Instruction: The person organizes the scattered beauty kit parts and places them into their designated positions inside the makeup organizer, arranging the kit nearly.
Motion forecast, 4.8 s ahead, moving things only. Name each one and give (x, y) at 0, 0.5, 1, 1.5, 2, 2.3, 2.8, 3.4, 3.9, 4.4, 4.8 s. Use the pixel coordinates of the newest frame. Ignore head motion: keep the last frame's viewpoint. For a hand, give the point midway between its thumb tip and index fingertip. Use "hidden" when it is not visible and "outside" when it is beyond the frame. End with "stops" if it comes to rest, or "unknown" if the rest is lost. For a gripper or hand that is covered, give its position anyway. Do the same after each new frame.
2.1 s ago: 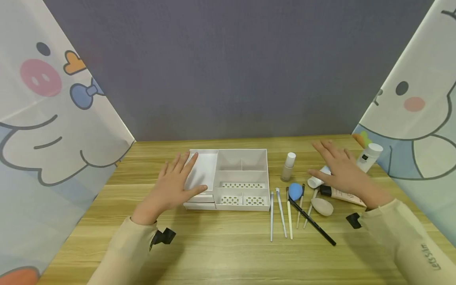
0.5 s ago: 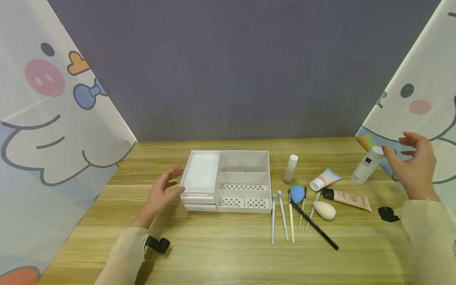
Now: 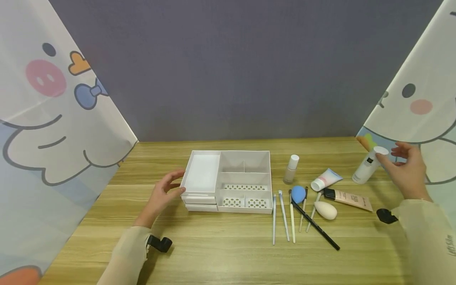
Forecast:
large white bottle with black label: (370, 165) (369, 165) (369, 165) (368, 163) (358, 156) (350, 150) (334, 142) (317, 134) (301, 130) (285, 128) (268, 131)
right hand: (398, 149) (390, 153) (388, 153) (388, 152) (374, 143) (366, 137) (347, 129) (327, 121) (308, 117) (291, 115) (272, 118)

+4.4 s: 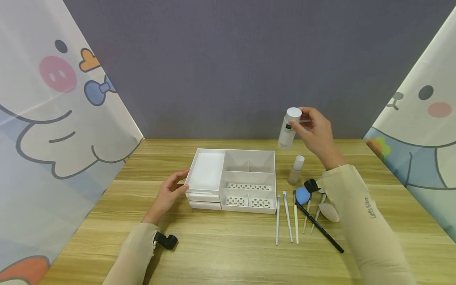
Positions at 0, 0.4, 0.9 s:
large white bottle with black label: (289, 127) (273, 131) (255, 134)
right hand: (297, 115) (278, 118) (258, 123)

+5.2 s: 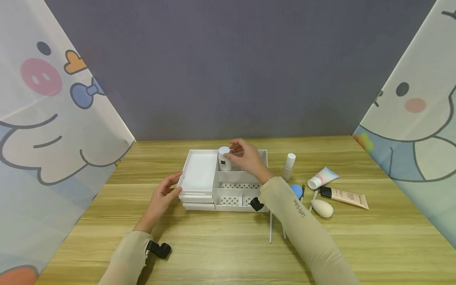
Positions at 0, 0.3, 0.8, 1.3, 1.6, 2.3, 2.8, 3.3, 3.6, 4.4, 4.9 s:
small frosted bottle with white cap: (289, 167) (289, 167) (289, 167) (289, 167) (289, 167) (289, 167) (288, 166) (287, 166) (287, 166) (287, 163) (285, 158)
right hand: (226, 150) (229, 147) (240, 141) (257, 135) (271, 136) (295, 147) (294, 156) (292, 159) (293, 159) (294, 156) (293, 149)

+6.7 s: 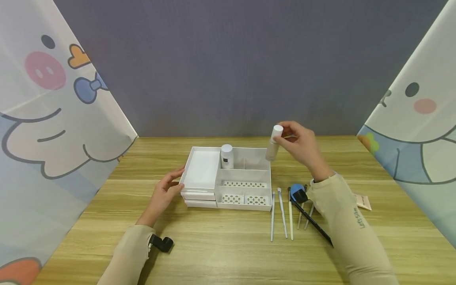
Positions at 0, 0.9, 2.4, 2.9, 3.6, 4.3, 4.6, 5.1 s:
small frosted bottle with white cap: (274, 142) (258, 146) (239, 156) (238, 160) stops
right hand: (278, 132) (261, 137) (238, 149) (237, 156) (237, 159) (238, 158) (242, 154) (254, 148)

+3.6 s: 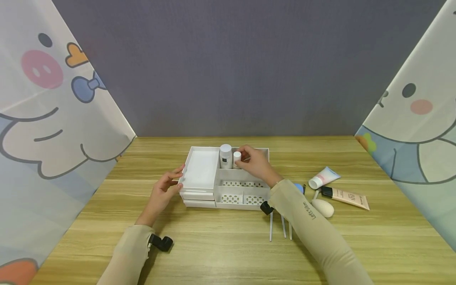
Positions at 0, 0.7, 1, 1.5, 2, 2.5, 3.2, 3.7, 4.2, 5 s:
right hand: (236, 159) (237, 158) (241, 154) (253, 148) (272, 143) (294, 142) (323, 147) (338, 157) (343, 170) (332, 178)

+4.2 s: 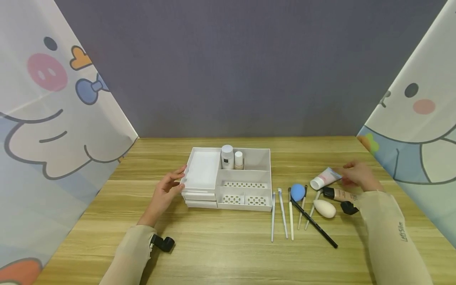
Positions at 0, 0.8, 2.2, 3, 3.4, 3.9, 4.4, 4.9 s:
white, blue and pink tube: (326, 178) (325, 179) (322, 179) (317, 175) (313, 171) (311, 166) (306, 163) (298, 160)
right hand: (345, 171) (333, 178) (332, 174) (327, 163) (324, 159) (322, 154) (315, 151) (308, 148)

